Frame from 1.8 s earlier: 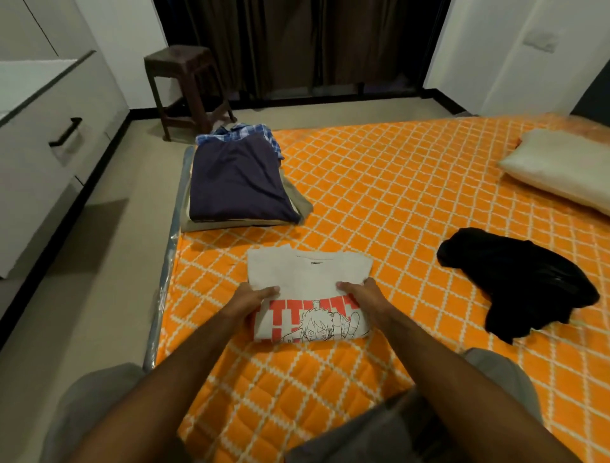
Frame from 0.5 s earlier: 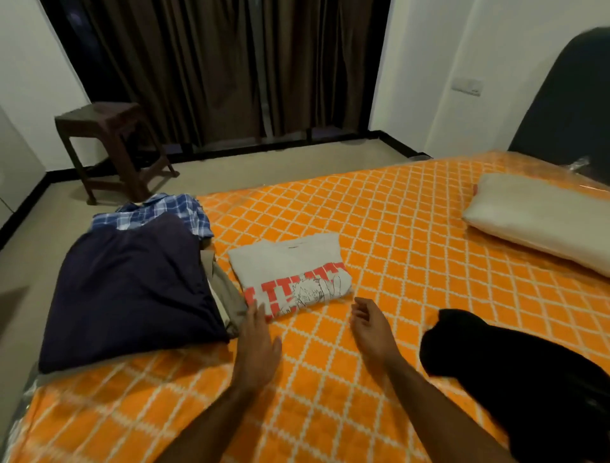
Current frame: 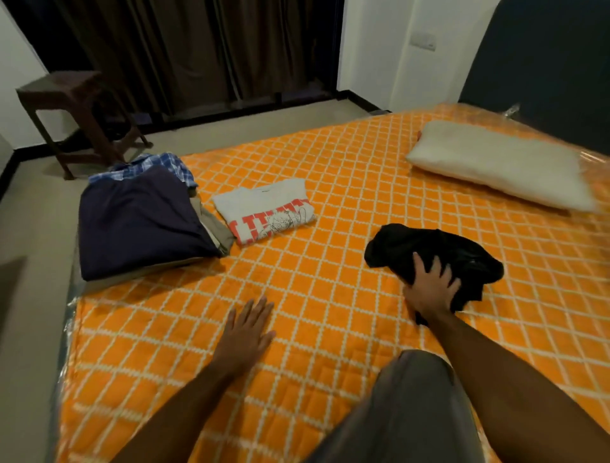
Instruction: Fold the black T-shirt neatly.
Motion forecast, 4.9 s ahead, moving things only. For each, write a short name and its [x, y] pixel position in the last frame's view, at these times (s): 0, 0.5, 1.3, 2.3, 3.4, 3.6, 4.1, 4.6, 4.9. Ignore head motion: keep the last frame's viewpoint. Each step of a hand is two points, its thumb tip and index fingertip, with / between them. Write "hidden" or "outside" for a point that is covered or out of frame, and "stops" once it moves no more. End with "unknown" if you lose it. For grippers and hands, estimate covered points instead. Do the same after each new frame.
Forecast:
black Deadpool T-shirt: [434, 263] [358, 292] [291, 351] [223, 289] [134, 265] [202, 298] [261, 303] [263, 299] [272, 306]
left hand: [273, 328]/[269, 305] [270, 332]/[252, 301] [236, 333]/[229, 293] [106, 229]/[112, 227] [197, 153]/[222, 160] [317, 236]/[318, 223] [388, 260]/[375, 243] [326, 370]/[320, 342] [296, 406]/[285, 358]
right hand: [405, 285]/[417, 256] [339, 314]/[333, 301] [301, 340]/[295, 318] [267, 198]/[261, 203] [192, 33]/[169, 48] [291, 166]/[272, 146] [365, 210]/[362, 194] [381, 289]/[396, 303] [406, 317]/[404, 315]

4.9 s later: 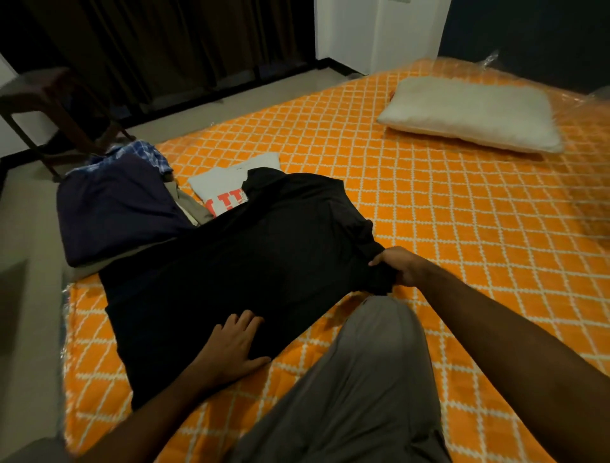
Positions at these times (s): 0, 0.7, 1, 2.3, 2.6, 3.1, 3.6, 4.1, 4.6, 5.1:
black Deadpool T-shirt: [248, 272] [249, 274] [246, 278] [240, 252] [238, 252] [241, 283] [244, 297] [229, 303] [228, 305] [233, 294]
left hand: [272, 355]/[262, 317] [180, 413]/[195, 363] [164, 418]/[167, 402] [127, 322]/[116, 325] [136, 336]/[120, 328] [99, 379]/[87, 367] [122, 373]/[118, 341] [284, 298]/[286, 277] [312, 267]/[314, 237] [296, 261]/[297, 256]
right hand: [371, 268]/[371, 268] [382, 269]/[389, 274] [387, 266]/[395, 277] [348, 229]/[364, 214] [348, 221]/[348, 219] [355, 261]/[367, 264] [360, 260]/[373, 269] [339, 269]/[343, 262] [344, 262]/[349, 257] [338, 245]/[343, 244]

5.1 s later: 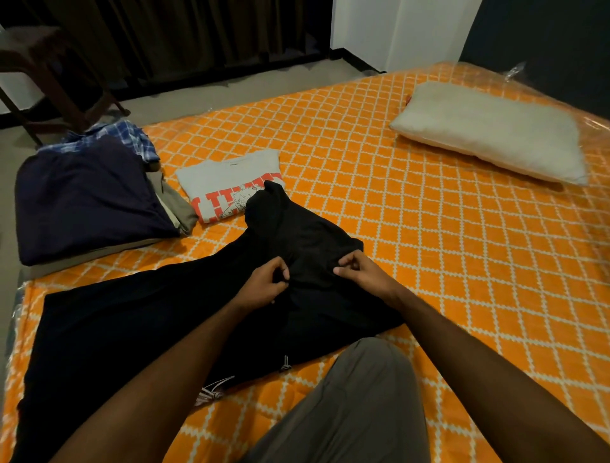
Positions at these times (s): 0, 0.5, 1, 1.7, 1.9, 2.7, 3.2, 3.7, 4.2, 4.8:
black Deadpool T-shirt: [210, 315] [206, 313] [200, 321] [219, 321] [213, 322] [205, 327] [222, 337] [205, 333] [222, 324] [219, 330]
left hand: [286, 283]/[287, 277] [280, 270]/[272, 256] [271, 291]/[263, 294] [119, 305]/[113, 284] [99, 304]/[103, 277] [28, 340]/[21, 336] [62, 377]/[66, 361] [271, 274]/[256, 257] [280, 254]/[271, 234] [313, 304]/[327, 291]
right hand: [334, 270]/[340, 267] [339, 257]/[343, 248] [352, 281]/[355, 262] [238, 270]/[221, 248] [234, 252]/[224, 238] [271, 257]/[271, 235] [286, 300]/[283, 281] [321, 242]/[313, 234] [292, 225]/[290, 223] [344, 255]/[354, 258]

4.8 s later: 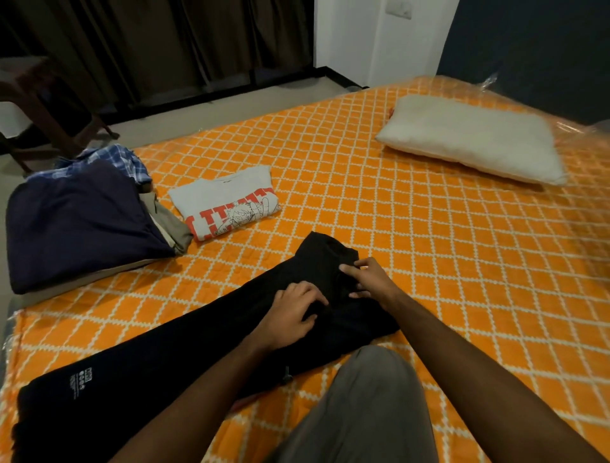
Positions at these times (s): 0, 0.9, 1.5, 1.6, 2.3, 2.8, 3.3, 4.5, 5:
black Deadpool T-shirt: [219, 348] [236, 354] [216, 357] [209, 359] [217, 357] [237, 355] [278, 328] [155, 388] [195, 375]
left hand: [313, 316]/[326, 302] [143, 392]/[150, 358] [50, 385]/[34, 392] [58, 388]/[30, 403] [58, 420]/[55, 403] [118, 350]/[116, 332] [214, 331]/[213, 311] [112, 341]/[99, 309] [156, 340]/[143, 323]
right hand: [341, 265]/[350, 268] [226, 353]/[213, 327] [76, 438]/[49, 421] [77, 417]/[61, 391] [73, 431]/[82, 404] [77, 350]/[88, 377] [271, 320]/[265, 319] [107, 381]/[115, 389] [230, 342]/[231, 329]

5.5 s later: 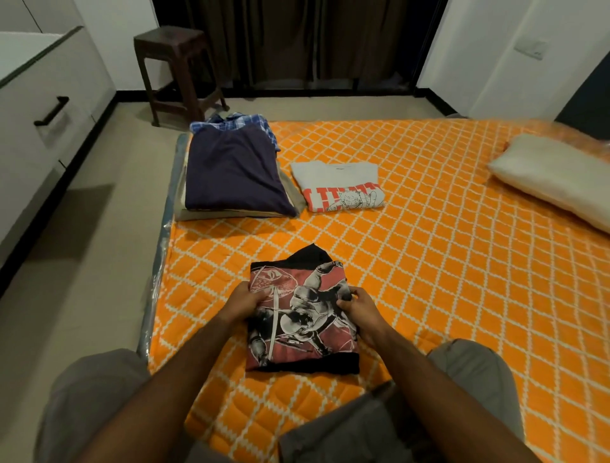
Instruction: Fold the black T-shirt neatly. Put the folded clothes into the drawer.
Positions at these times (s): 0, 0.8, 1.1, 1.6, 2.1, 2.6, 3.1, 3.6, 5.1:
white T-shirt with red print: [339, 186] [339, 186] [339, 186] [339, 186] [339, 186] [309, 171] [256, 124] [69, 52] outside
black Deadpool T-shirt: [302, 313] [310, 295] [315, 310] [335, 257] [345, 176] [343, 191] [321, 155] [171, 87] outside
left hand: [271, 291]/[267, 292] [343, 314]/[329, 295] [269, 311]/[251, 314] [313, 245]/[312, 243] [324, 168]/[312, 168] [334, 188]/[327, 185] [296, 144]/[293, 151] [128, 76]/[138, 90] outside
right hand: [340, 304]/[339, 295] [352, 279]/[349, 295] [347, 277]/[345, 287] [366, 237]/[366, 232] [377, 165]/[380, 175] [367, 185]/[364, 194] [360, 150]/[351, 157] [208, 79]/[205, 80] outside

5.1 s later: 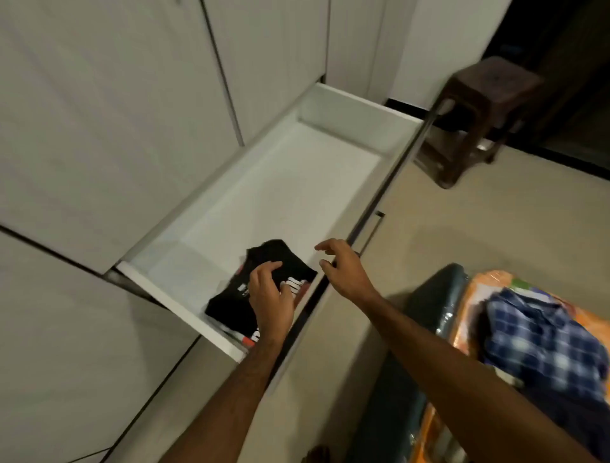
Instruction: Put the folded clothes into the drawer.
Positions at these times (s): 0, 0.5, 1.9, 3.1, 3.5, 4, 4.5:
stack of folded navy and khaki pants: [543, 425] [543, 425] outside outside [467, 394] [342, 182] [292, 137]
left hand: [282, 285]/[280, 264] [526, 453]/[486, 411] [495, 446]/[451, 407] [483, 462]/outside [366, 307]/[376, 360] [258, 187]/[278, 210] [243, 159]/[260, 171]
right hand: [323, 261]/[317, 249] outside outside outside [559, 438]/[516, 395] [409, 148]/[411, 143] [310, 107]/[316, 120]

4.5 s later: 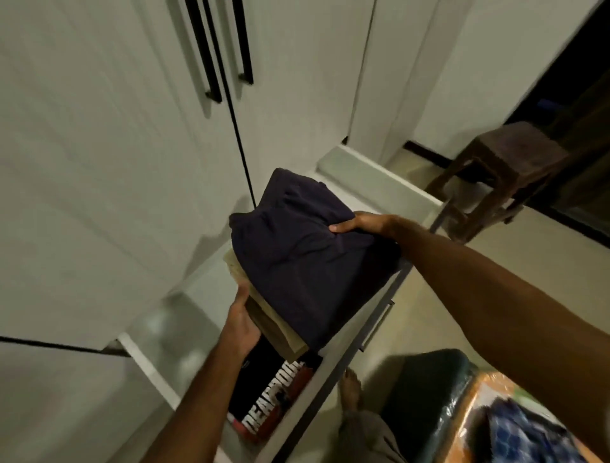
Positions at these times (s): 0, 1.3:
stack of folded navy and khaki pants: [305, 258] [325, 282]
left hand: [254, 274]/[269, 275] [377, 321]/[374, 291]
right hand: [327, 230]/[330, 230] [406, 323]/[419, 295]

